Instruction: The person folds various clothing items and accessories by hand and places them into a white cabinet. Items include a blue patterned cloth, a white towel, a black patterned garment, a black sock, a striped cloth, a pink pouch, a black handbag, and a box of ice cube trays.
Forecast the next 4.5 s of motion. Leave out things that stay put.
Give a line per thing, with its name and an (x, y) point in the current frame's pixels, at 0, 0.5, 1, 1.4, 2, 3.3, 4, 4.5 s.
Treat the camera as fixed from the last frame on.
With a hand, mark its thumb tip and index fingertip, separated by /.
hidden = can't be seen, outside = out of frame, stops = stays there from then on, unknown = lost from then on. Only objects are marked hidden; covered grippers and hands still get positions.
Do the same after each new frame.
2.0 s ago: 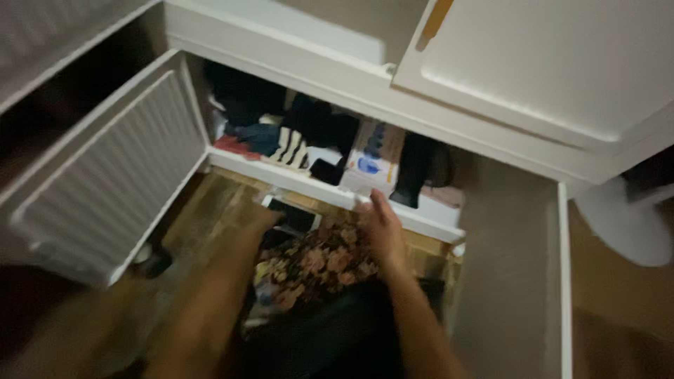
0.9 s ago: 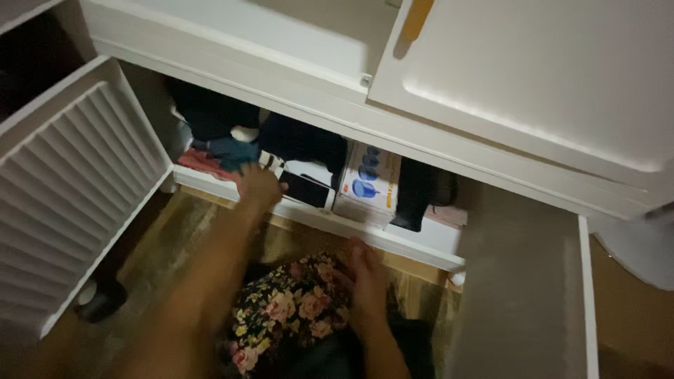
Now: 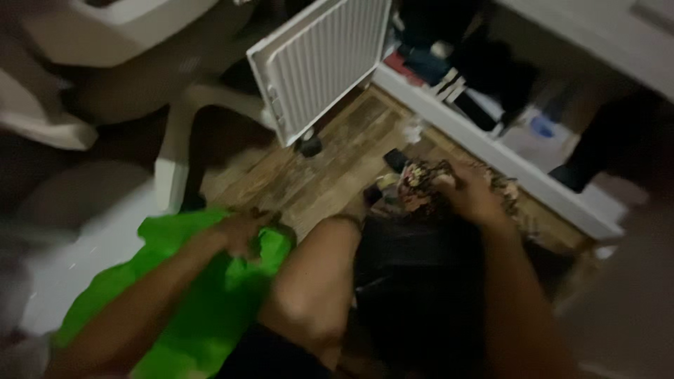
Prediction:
black floral cloth: (432, 189) (438, 192) (452, 188) (493, 189) (548, 179) (476, 286) (416, 298) (416, 298)
green bag: (195, 300) (218, 285) (194, 255) stops
black and cream striped cloth: hidden hidden hidden hidden hidden (472, 222) (448, 255) (504, 236)
left hand: (255, 258)/(269, 213) (263, 235)/(265, 204) (435, 175)/(420, 148) (510, 160)/(490, 118) (554, 35)/(549, 28) (413, 248)/(441, 235) (443, 213)/(449, 196) (430, 218)/(435, 203)
right hand: (434, 183)/(442, 162) (465, 191)/(479, 175) (474, 222)/(489, 194) (530, 210)/(544, 188) (658, 172)/(627, 146) (577, 282)/(560, 278) (480, 258)/(508, 198) (542, 194)/(543, 174)

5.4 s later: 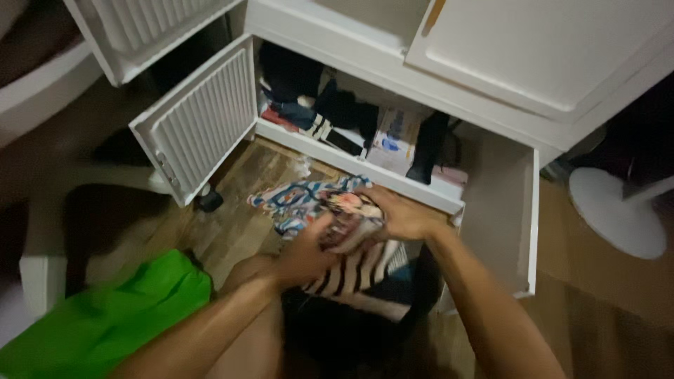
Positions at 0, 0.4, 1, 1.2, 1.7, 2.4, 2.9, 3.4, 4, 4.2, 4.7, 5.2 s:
black floral cloth: (351, 211) (302, 178) (347, 214) (355, 186) hidden hidden hidden hidden hidden hidden hidden hidden
black and cream striped cloth: (358, 268) (361, 206) (346, 175) (345, 148) (345, 125) (349, 104) hidden hidden hidden hidden hidden hidden
blue multicolored patterned garment: (300, 202) (300, 202) (300, 202) (300, 202) (300, 202) (342, 164) (402, 61) outside (529, 65) (482, 64) (668, 47) (464, 42)
left hand: (342, 253)/(343, 222) (290, 169)/(339, 185) (328, 167)/(336, 179) (325, 146)/(330, 152) (329, 117)/(325, 113) (336, 203)/(342, 183) (364, 97)/(370, 90) outside (394, 23)/(390, 31) outside (388, 85)/(411, 46) outside
right hand: (368, 249)/(358, 192) (389, 185)/(383, 183) (376, 183)/(380, 173) (377, 161)/(380, 151) (375, 133)/(382, 130) (368, 189)/(365, 182) (399, 97)/(395, 88) (435, 69)/(426, 62) (416, 134)/(409, 100) (452, 100)/(439, 83) (475, 27)/(458, 10) (485, 60)/(482, 43)

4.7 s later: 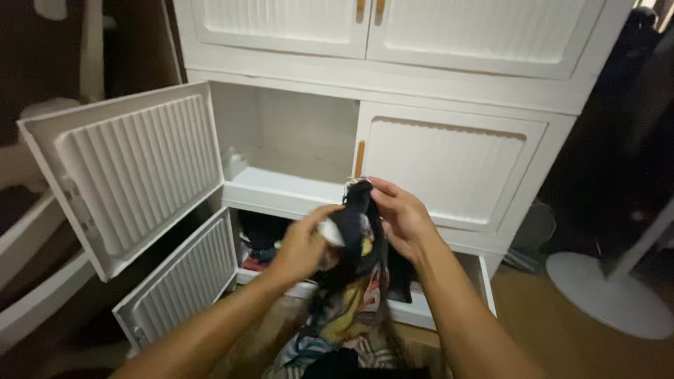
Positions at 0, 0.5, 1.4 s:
blue multicolored patterned garment: (348, 279) (319, 246) (333, 261)
left hand: (327, 237)/(339, 206) (296, 139)/(299, 135) (336, 156)/(348, 176)
right hand: (371, 194)/(363, 180) (400, 201)/(394, 190) (371, 168)/(361, 168)

